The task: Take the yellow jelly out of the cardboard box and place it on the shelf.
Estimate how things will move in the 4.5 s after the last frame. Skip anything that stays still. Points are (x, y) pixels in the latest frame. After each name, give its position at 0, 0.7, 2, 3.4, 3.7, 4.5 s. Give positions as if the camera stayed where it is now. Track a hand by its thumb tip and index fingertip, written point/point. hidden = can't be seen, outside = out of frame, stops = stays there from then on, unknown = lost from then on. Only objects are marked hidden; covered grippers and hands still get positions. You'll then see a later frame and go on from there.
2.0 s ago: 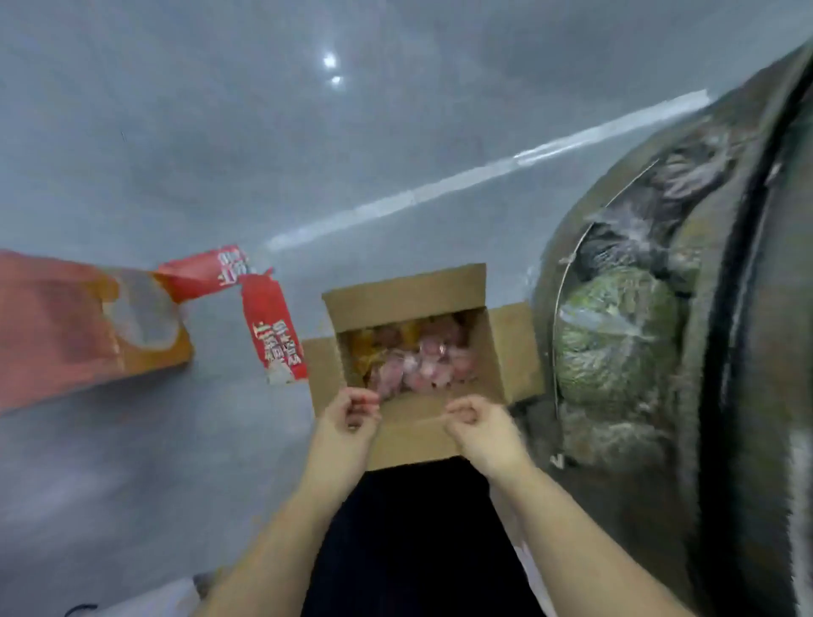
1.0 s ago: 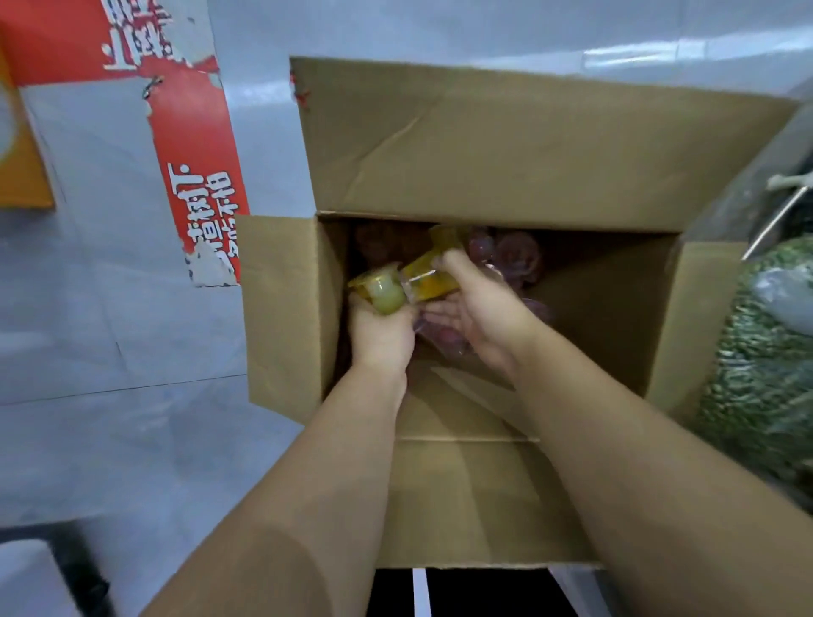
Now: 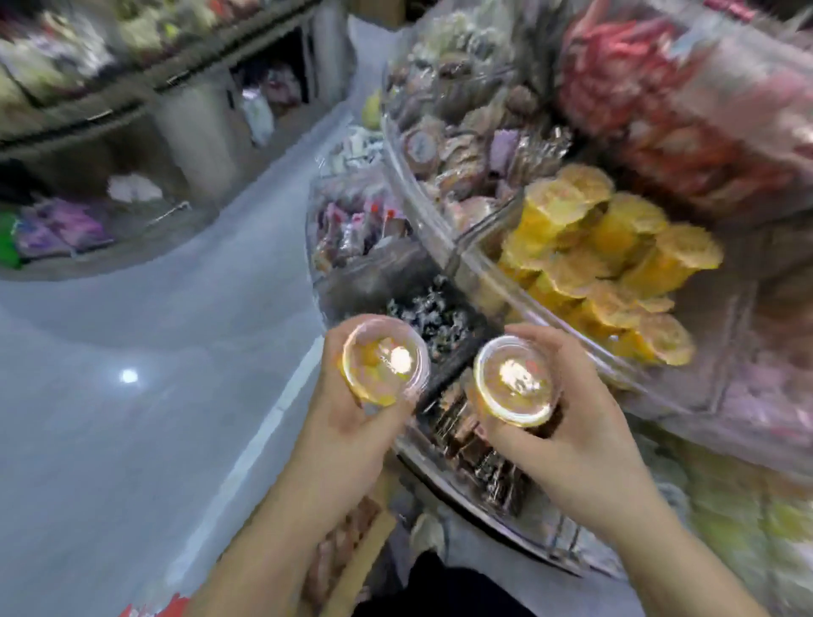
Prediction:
yellow jelly cup: (384, 363) (616, 236) (597, 244) (604, 247) (622, 227) (622, 227)
yellow jelly cup: (516, 380) (660, 277) (676, 288) (664, 270) (670, 256) (670, 256)
left hand: (417, 391)/(405, 336) (656, 271)/(647, 197) (592, 288)/(612, 215) (627, 273)/(636, 252) (538, 232)/(555, 211) (313, 547)/(308, 549)
right hand: (476, 420)/(493, 335) (633, 306)/(654, 228) (639, 318)/(688, 244) (647, 301)/(679, 261) (655, 265)/(653, 244) (338, 522)/(341, 512)

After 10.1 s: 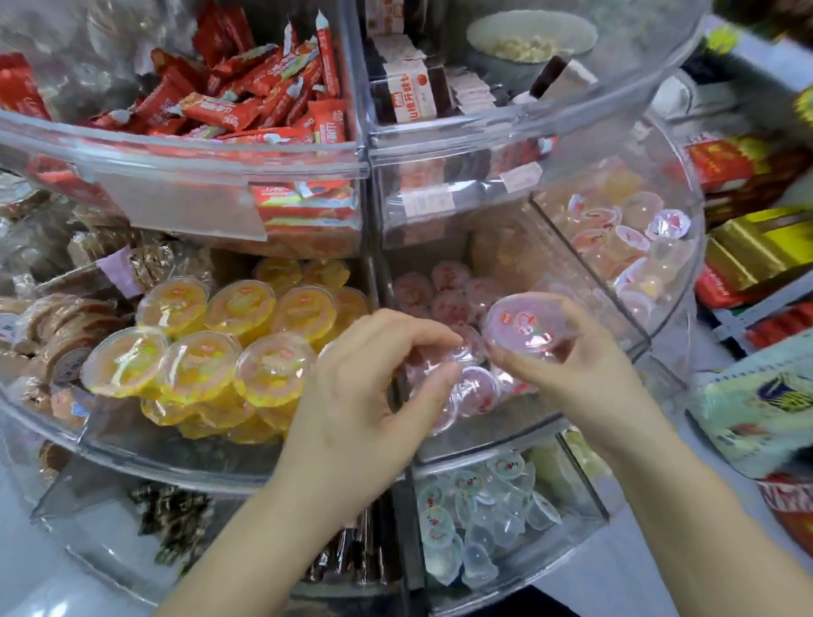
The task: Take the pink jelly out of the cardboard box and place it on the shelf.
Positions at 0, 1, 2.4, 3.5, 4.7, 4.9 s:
pink jelly cup: (528, 327) (416, 271) hidden hidden (412, 265) (412, 265)
pink jelly cup: hidden hidden hidden outside (602, 468) (615, 330)
pink jelly cup: hidden hidden hidden outside (506, 550) (546, 411)
left hand: (458, 360)/(459, 344) (488, 370)/(479, 354) outside outside (604, 565)/(530, 503) (612, 422)/(552, 381)
right hand: (485, 350)/(500, 309) (404, 295)/(418, 271) outside outside (585, 542)/(582, 436) (601, 377)/(608, 285)

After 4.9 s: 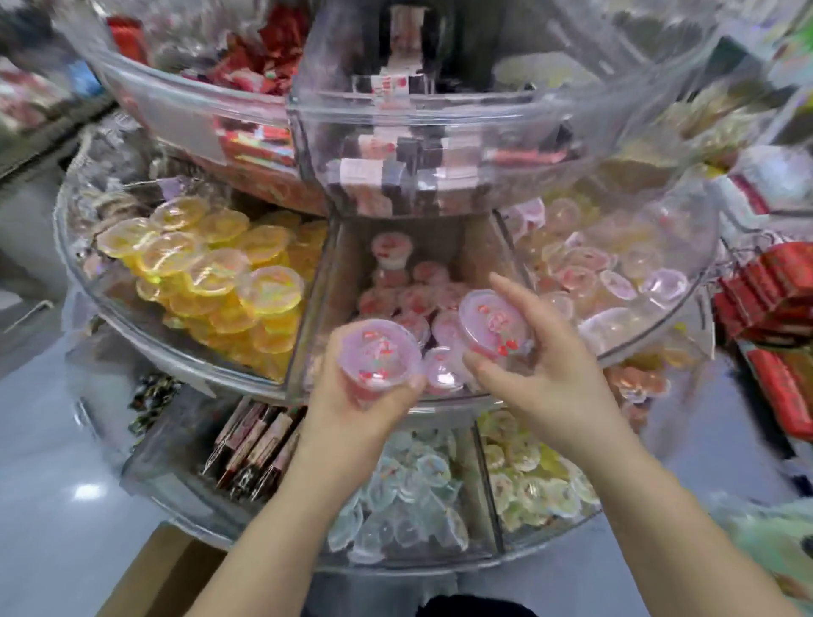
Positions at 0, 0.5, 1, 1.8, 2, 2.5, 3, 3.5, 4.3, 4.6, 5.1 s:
pink jelly cup: (493, 324) (436, 263) (436, 254) (425, 256) (425, 256) (434, 245) stops
pink jelly cup: (379, 355) (387, 293) (378, 289) (376, 290) (377, 290) (386, 287) (379, 275) (375, 273) hidden hidden hidden
left hand: (432, 385)/(399, 336) (415, 316)/(399, 281) (407, 311)/(389, 279) (406, 311)/(390, 281) (406, 313)/(390, 280) (398, 314)/(389, 283) (387, 332)/(374, 279) (391, 325)/(378, 276) (77, 590)/(50, 569) outside outside/(191, 616)
right hand: (456, 356)/(481, 274) (420, 272)/(440, 250) (421, 269)/(441, 254) (390, 261)/(395, 236) (397, 263)/(397, 243) (388, 314)/(380, 286) (374, 298)/(382, 272) (374, 296)/(385, 275) (147, 552)/(136, 545) outside (216, 594)/(210, 580)

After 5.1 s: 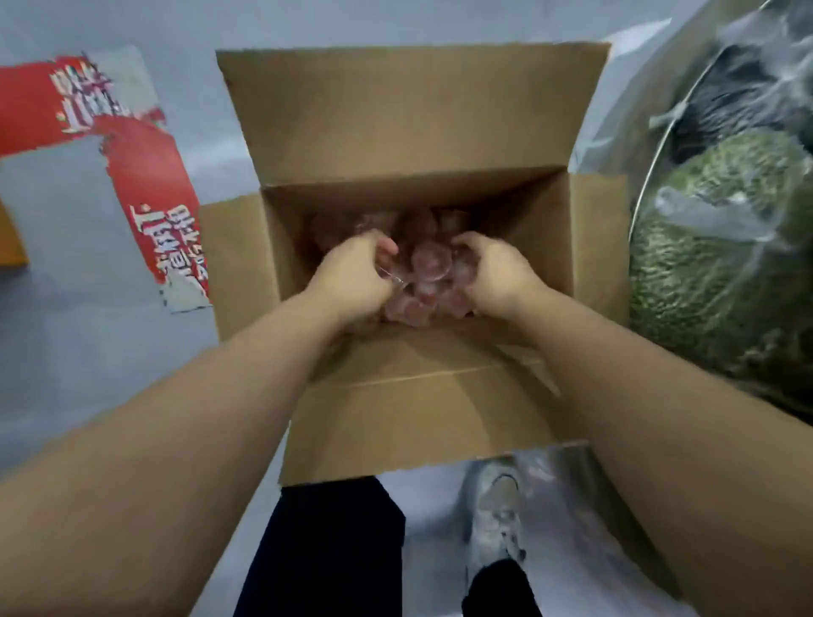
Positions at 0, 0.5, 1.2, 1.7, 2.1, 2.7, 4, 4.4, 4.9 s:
left hand: (394, 276)/(395, 252) (387, 282)/(376, 246) unknown
right hand: (448, 278)/(448, 239) (430, 278)/(433, 235) unknown

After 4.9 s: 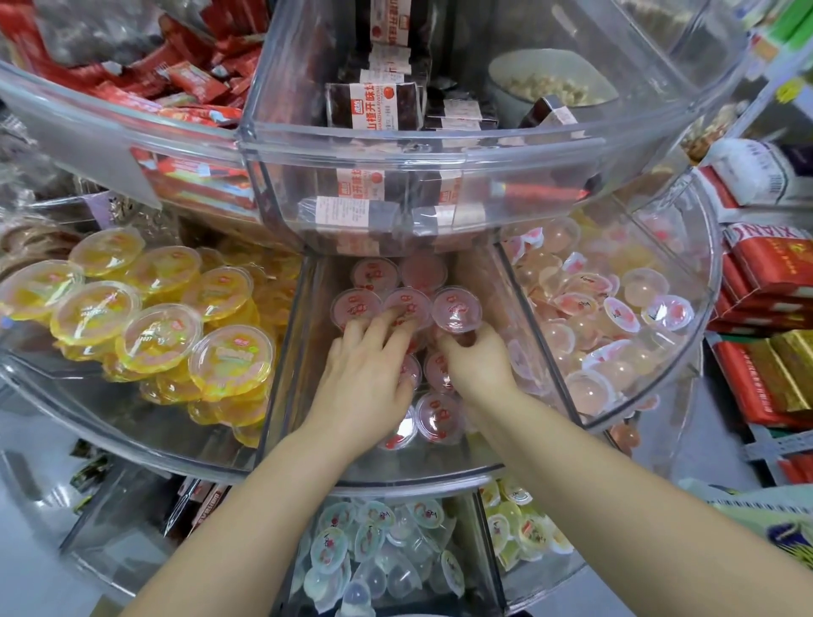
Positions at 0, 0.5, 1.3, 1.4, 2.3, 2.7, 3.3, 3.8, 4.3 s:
pink jelly cup: hidden hidden hidden hidden hidden outside outside (147, 552) (371, 416)
pink jelly cup: hidden hidden hidden hidden hidden outside outside (282, 541) (443, 379)
left hand: (409, 370)/(413, 310) (416, 367)/(414, 308) outside outside outside outside outside (217, 577)/(122, 460) (431, 447)/(395, 381)
right hand: (441, 329)/(440, 325) (438, 346)/(435, 335) outside outside outside outside outside outside/(232, 515) (421, 417)/(423, 360)

